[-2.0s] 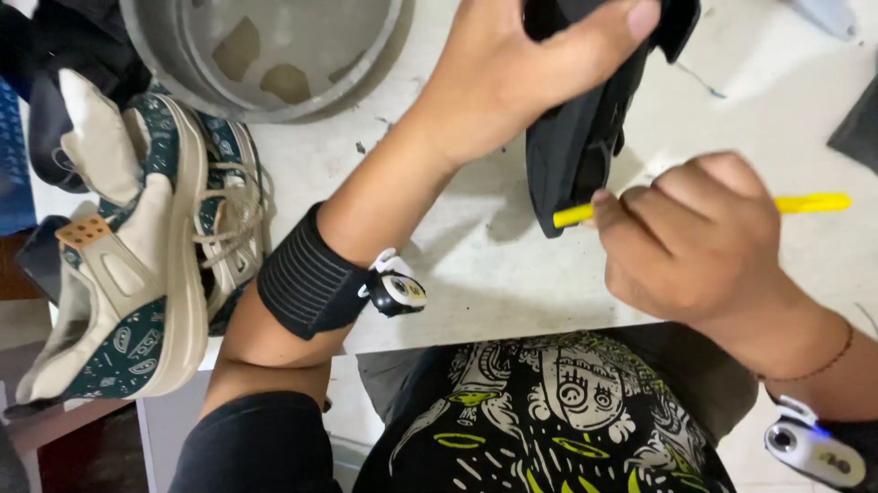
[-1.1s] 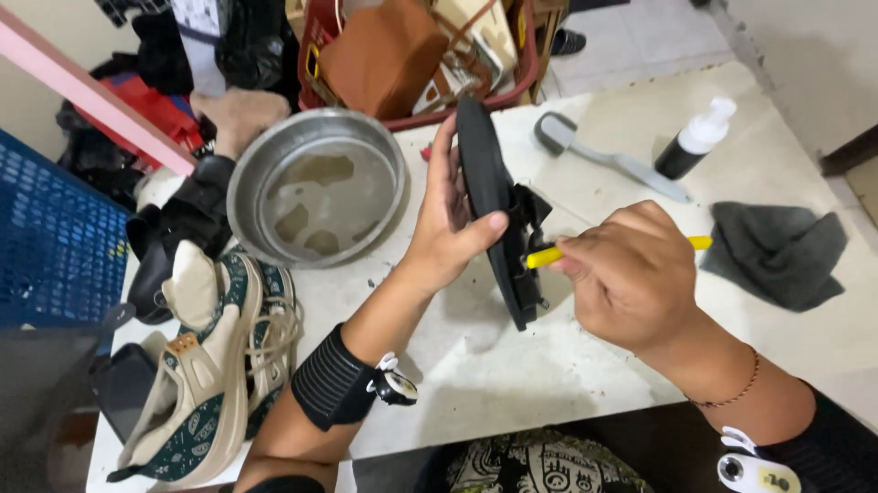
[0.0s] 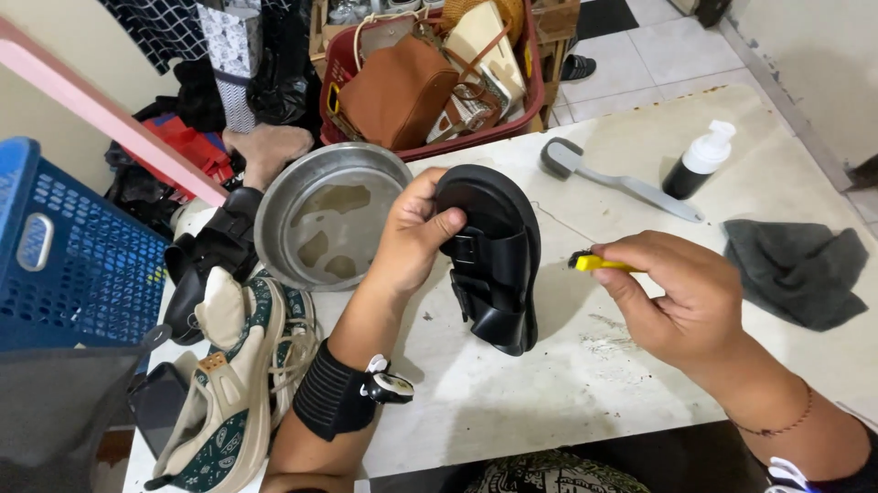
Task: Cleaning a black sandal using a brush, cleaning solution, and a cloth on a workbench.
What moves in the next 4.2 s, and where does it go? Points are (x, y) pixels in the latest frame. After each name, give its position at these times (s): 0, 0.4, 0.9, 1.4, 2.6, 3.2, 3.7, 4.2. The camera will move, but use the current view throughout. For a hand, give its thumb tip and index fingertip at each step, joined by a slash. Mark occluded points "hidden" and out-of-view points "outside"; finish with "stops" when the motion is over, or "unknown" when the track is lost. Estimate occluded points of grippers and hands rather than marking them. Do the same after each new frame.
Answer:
black sandal: (492, 257) (486, 257) (456, 274) (454, 275) (454, 269) (456, 268) stops
yellow-handled brush: (638, 267) (579, 228) (557, 246) (573, 251) (568, 280) (568, 291) (560, 255) (577, 275)
left hand: (464, 211)/(464, 185) (461, 208)/(460, 181) (440, 234)/(441, 210) (442, 228)/(443, 210) (436, 221)/(444, 203) (434, 224)/(442, 206) (430, 229)/(438, 208) (431, 225)/(441, 201)
right hand: (596, 269)/(596, 257) (543, 228)/(527, 225) (515, 251)/(489, 260) (507, 266)/(504, 271) (517, 295)/(509, 297) (518, 300)/(512, 306) (509, 262)/(488, 265) (521, 287)/(506, 291)

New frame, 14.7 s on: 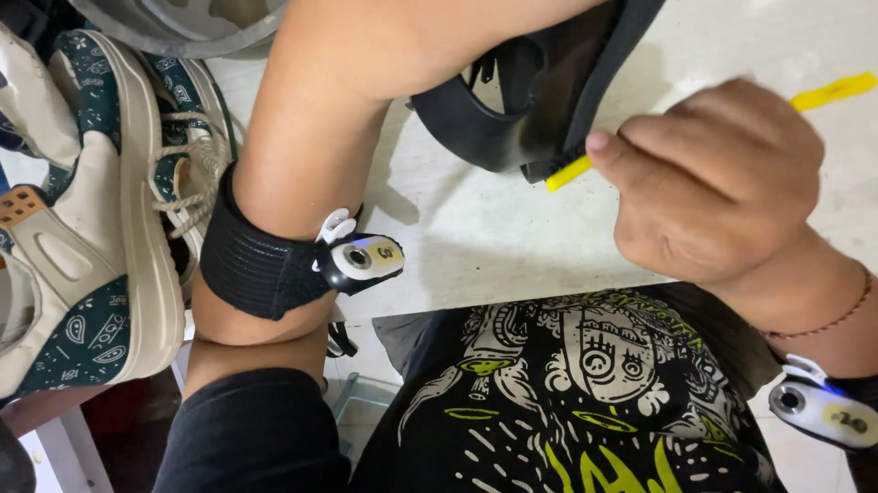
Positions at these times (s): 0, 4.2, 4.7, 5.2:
yellow-handled brush: (713, 130) (769, 131) (740, 132) (758, 109)
right hand: (608, 140)/(601, 150) (698, 135)/(645, 138) (660, 143)/(629, 148) (698, 116)/(648, 127)

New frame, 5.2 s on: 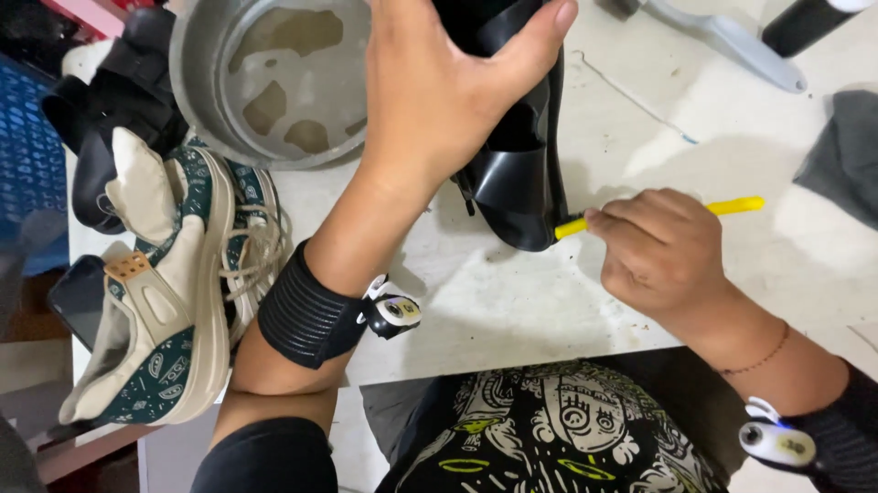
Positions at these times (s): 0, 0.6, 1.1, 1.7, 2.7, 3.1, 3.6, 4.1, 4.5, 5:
black sandal: (518, 116) (507, 93) (505, 85) (511, 84) (514, 95) (510, 92) (518, 77) (522, 80) (521, 76) (527, 95)
yellow-handled brush: (658, 216) (619, 244) (602, 169) (619, 65) (618, 0) (610, 151) (622, 244) (639, 209) (659, 245) (665, 234)
right hand: (623, 219)/(592, 226) (579, 228)/(572, 210) (575, 139)/(563, 135) (587, 30)/(575, 29) outside (589, 122)/(572, 123) (592, 228)/(583, 211) (603, 205)/(593, 179) (630, 252)/(614, 226) (601, 251)/(598, 218)

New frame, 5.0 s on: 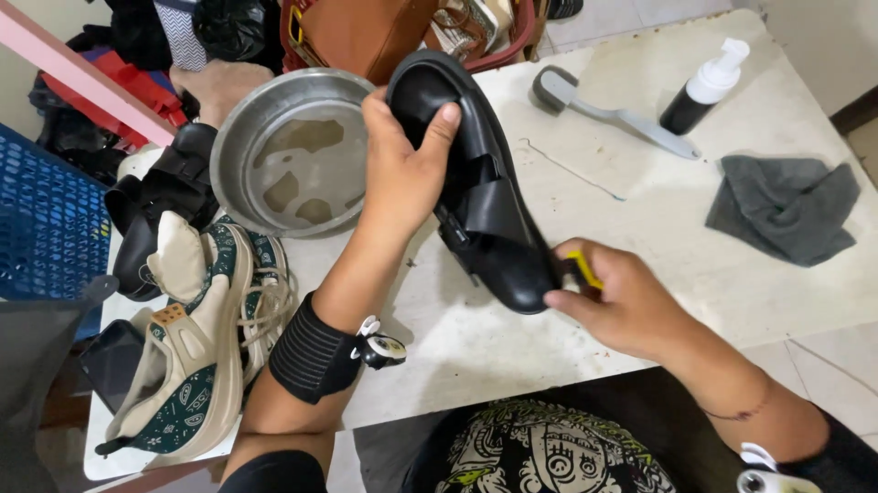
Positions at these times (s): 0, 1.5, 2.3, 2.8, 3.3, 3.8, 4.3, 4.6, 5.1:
black sandal: (473, 182) (557, 225) (579, 207) (585, 196) (587, 199) (587, 196) (570, 225) (570, 226) (551, 221)
yellow-handled brush: (597, 281) (665, 147) (690, 148) (737, 164) (682, 182) (702, 146) (702, 112) (699, 113) (739, 115)
left hand: (449, 108)/(408, 97) (534, 213)/(563, 171) (570, 260)/(551, 174) (572, 263)/(545, 176) (575, 267)/(547, 181) (577, 264)/(546, 180) (570, 262)/(557, 186) (566, 259)/(555, 182) (536, 204)/(547, 180)
right hand: (549, 298)/(544, 272) (598, 165)/(579, 108) (634, 182)/(613, 80) (720, 165)/(686, 138) (614, 219)/(642, 239) (621, 203)/(647, 201) (607, 199)/(620, 200) (606, 185)/(617, 189) (726, 113)/(712, 124)

